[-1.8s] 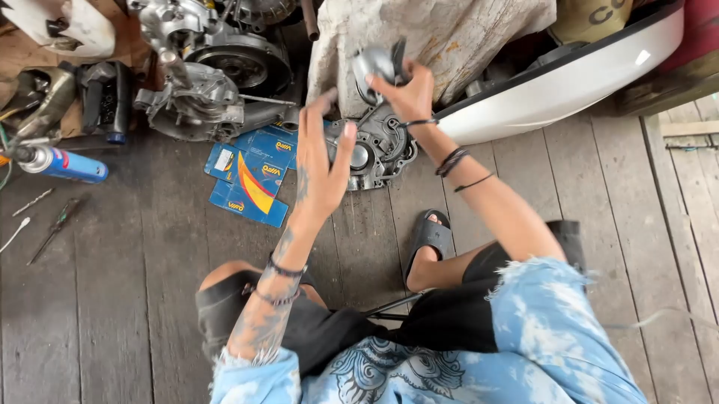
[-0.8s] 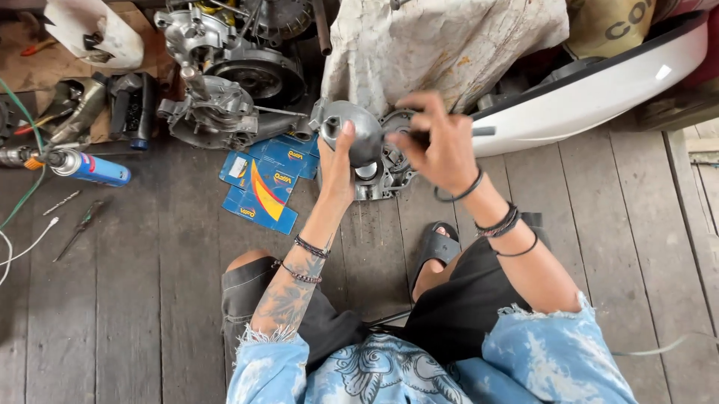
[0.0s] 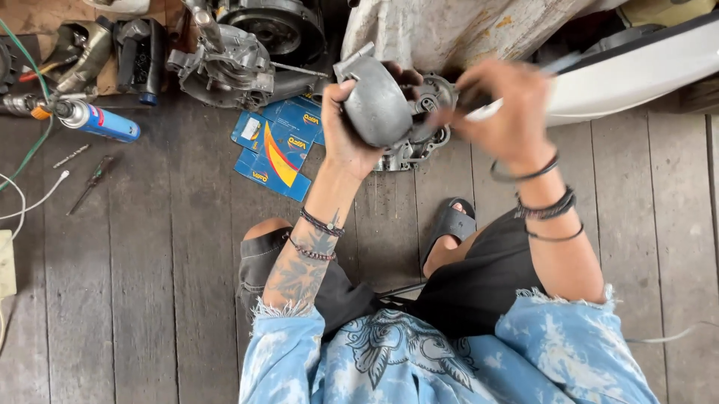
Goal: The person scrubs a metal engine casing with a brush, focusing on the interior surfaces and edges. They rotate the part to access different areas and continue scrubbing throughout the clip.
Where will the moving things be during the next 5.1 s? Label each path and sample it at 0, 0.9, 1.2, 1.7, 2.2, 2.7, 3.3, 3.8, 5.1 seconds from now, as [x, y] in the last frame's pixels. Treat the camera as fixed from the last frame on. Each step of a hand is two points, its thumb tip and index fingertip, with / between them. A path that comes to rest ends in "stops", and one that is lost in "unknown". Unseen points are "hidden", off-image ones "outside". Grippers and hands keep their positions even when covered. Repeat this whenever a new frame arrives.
rounded gray metal engine casing: [374, 101] [400, 131] [415, 137] [424, 131] [421, 132] [425, 128] [399, 126] [372, 104] [354, 66]
black-handled scrub brush: [472, 99] [464, 120] [474, 122] [489, 97] [484, 99] [485, 103] [493, 97] [479, 87] [437, 80]
left hand: [353, 85]/[396, 71] [389, 120]/[419, 122] [413, 117]/[392, 137] [415, 115]/[407, 129] [415, 121]/[404, 126] [422, 127]/[407, 129] [368, 91]/[397, 115] [331, 57]/[384, 71] [319, 49]/[362, 36]
right hand: [422, 118]/[456, 88] [425, 182]/[453, 124] [438, 185]/[467, 127] [449, 137]/[479, 93] [448, 137]/[479, 99] [450, 153]/[479, 107] [463, 138]/[484, 98] [448, 96]/[466, 81] [453, 104]/[452, 48]

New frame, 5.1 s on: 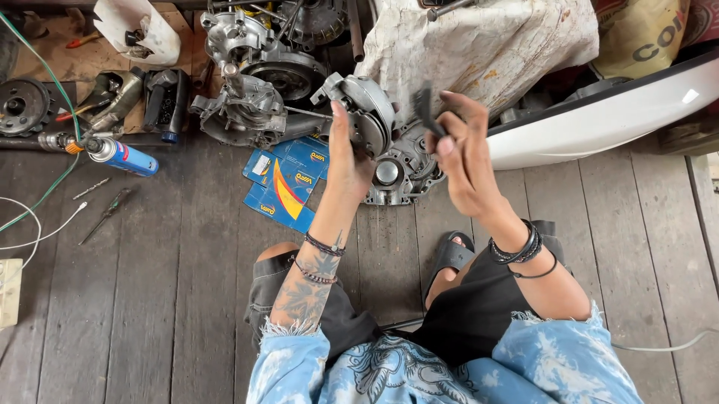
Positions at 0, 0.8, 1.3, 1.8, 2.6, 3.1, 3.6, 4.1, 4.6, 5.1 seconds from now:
rounded gray metal engine casing: [362, 110] [361, 112] [377, 120] [396, 127] [388, 140] [384, 139] [379, 138] [384, 137] [367, 136] [359, 128]
black-handled scrub brush: [433, 121] [405, 155] [435, 128] [442, 127] [418, 145] [418, 142] [412, 144] [450, 125] [421, 153] [410, 161]
left hand: [334, 96]/[368, 87] [331, 97]/[351, 100] [352, 106]/[361, 92] [396, 126]/[392, 90] [385, 131]/[368, 120] [399, 125]/[387, 118] [380, 117]/[363, 122] [377, 119]/[371, 119] [363, 123]/[364, 113] [352, 119]/[344, 108]
right hand: [446, 140]/[444, 95] [408, 164]/[403, 151] [432, 130]/[421, 117] [433, 133]/[446, 131] [408, 155]/[417, 151] [407, 154]/[414, 149] [397, 161]/[413, 157] [427, 128]/[438, 121] [403, 154]/[416, 162] [399, 156]/[405, 164]

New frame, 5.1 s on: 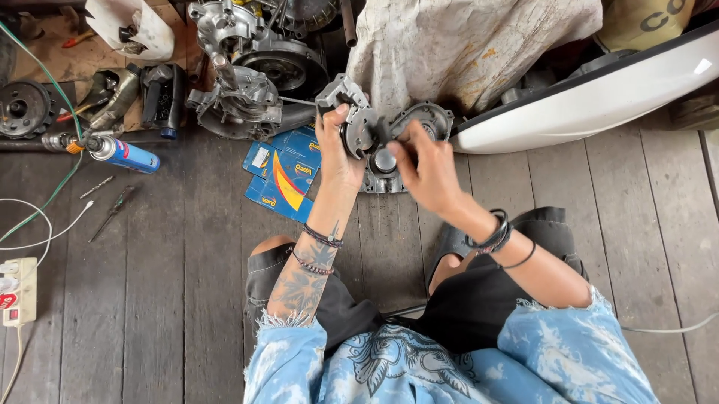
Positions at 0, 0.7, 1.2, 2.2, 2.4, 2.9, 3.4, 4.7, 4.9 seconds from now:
rounded gray metal engine casing: [352, 118] [345, 121] [356, 117] [341, 113] [338, 110] [355, 109] [361, 112] [359, 111] [350, 114]
black-handled scrub brush: [402, 149] [403, 182] [404, 164] [402, 172] [413, 146] [433, 133] [418, 137] [437, 118] [454, 109]
left hand: [343, 109]/[336, 99] [340, 115]/[327, 90] [367, 119]/[351, 95] [351, 102]/[327, 81] [354, 102]/[330, 87] [357, 101]/[345, 96] [379, 122]/[352, 96] [373, 114]/[356, 96] [339, 114]/[341, 99]
right hand: [390, 145]/[398, 153] [390, 156]/[388, 165] [394, 151]/[398, 162] [386, 160]/[394, 172] [394, 143]/[407, 150] [418, 127]/[416, 129] [404, 132]/[413, 131] [423, 117]/[431, 116] [434, 107]/[438, 108]

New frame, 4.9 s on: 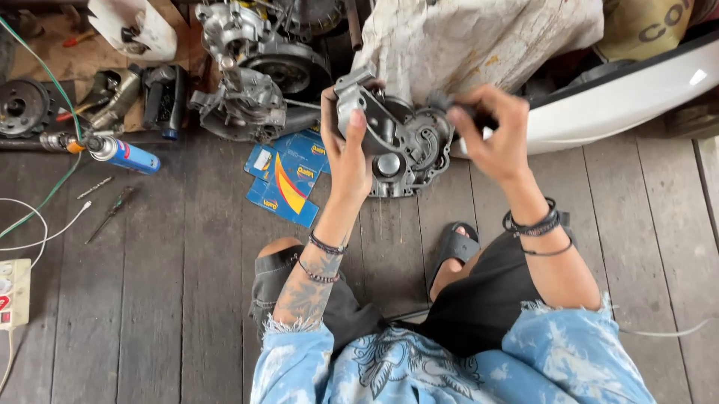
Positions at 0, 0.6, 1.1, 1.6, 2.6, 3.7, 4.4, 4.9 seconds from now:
rounded gray metal engine casing: [366, 114] [357, 119] [359, 127] [390, 143] [374, 134] [393, 143] [389, 143] [382, 142]
black-handled scrub brush: [466, 111] [424, 142] [420, 150] [428, 162] [417, 158] [427, 147] [421, 158] [419, 176]
left hand: [356, 114]/[357, 99] [339, 110]/[341, 101] [332, 109]/[344, 108] [381, 127]/[376, 133] [356, 102]/[356, 117] [375, 103]/[403, 105] [376, 104]/[396, 114] [368, 101]/[391, 116]
right hand: [447, 109]/[450, 110] [413, 137]/[420, 144] [404, 148]/[412, 156] [407, 158]/[417, 158] [417, 164]/[412, 154] [423, 150]/[429, 152] [414, 158]/[420, 158] [405, 177]/[411, 175]

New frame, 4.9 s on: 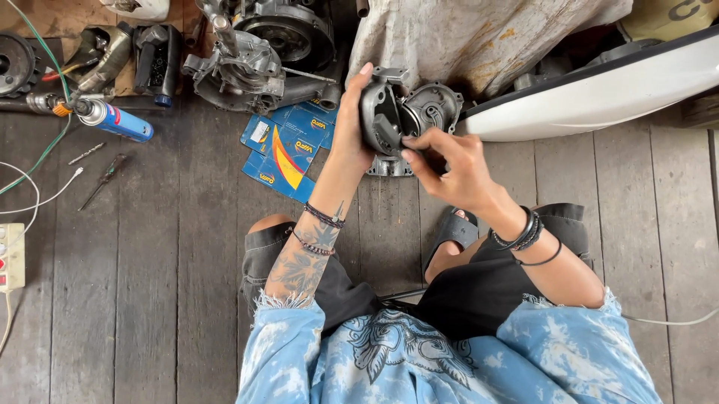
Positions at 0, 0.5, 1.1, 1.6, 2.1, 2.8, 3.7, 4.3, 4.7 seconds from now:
rounded gray metal engine casing: [384, 113] [397, 116] [387, 115] [388, 125] [397, 129] [352, 104] [336, 101] [366, 107] [372, 94]
black-handled scrub brush: [421, 153] [449, 131] [445, 118] [440, 128] [444, 127] [481, 100] [457, 135] [422, 141] [446, 119]
left hand: [371, 67]/[395, 85] [370, 71]/[404, 90] [364, 82]/[390, 82] [373, 90]/[394, 101] [381, 101]/[386, 128] [291, 62]/[354, 74] [292, 68]/[330, 59] [321, 63]/[375, 77] [334, 66]/[370, 72]
right hand: [406, 153]/[413, 151] [433, 124]/[438, 128] [435, 117]/[436, 115] [423, 126]/[432, 128] [427, 124]/[432, 123] [465, 91]/[474, 78] [441, 141]/[430, 128] [412, 147]/[414, 129] [440, 121]/[428, 108]

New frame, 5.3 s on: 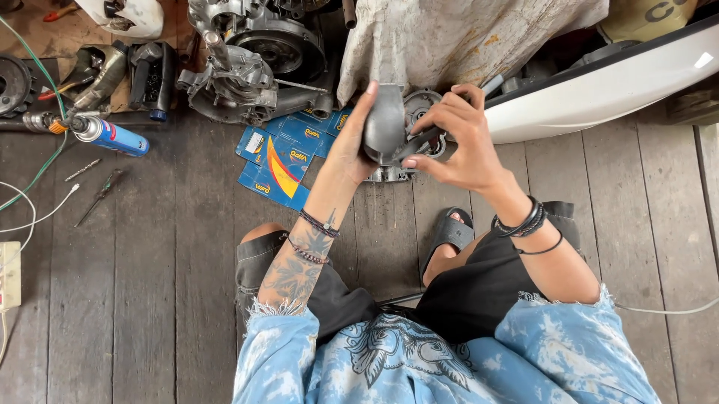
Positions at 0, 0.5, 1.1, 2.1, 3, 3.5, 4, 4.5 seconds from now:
black-handled scrub brush: [429, 135] [428, 131] [438, 125] [441, 115] [425, 138] [424, 134] [446, 108] [438, 115]
left hand: [374, 84]/[402, 102] [379, 82]/[391, 95] [376, 87]/[374, 95] [378, 104]/[359, 94] [386, 104]/[361, 93] [386, 105]/[362, 93] stops
right hand: [398, 162]/[413, 135] [392, 163]/[419, 123] [393, 165]/[422, 123] [405, 144]/[438, 113] [383, 174]/[411, 139] [386, 167]/[413, 134] [412, 135]/[447, 106] [406, 143]/[438, 113]

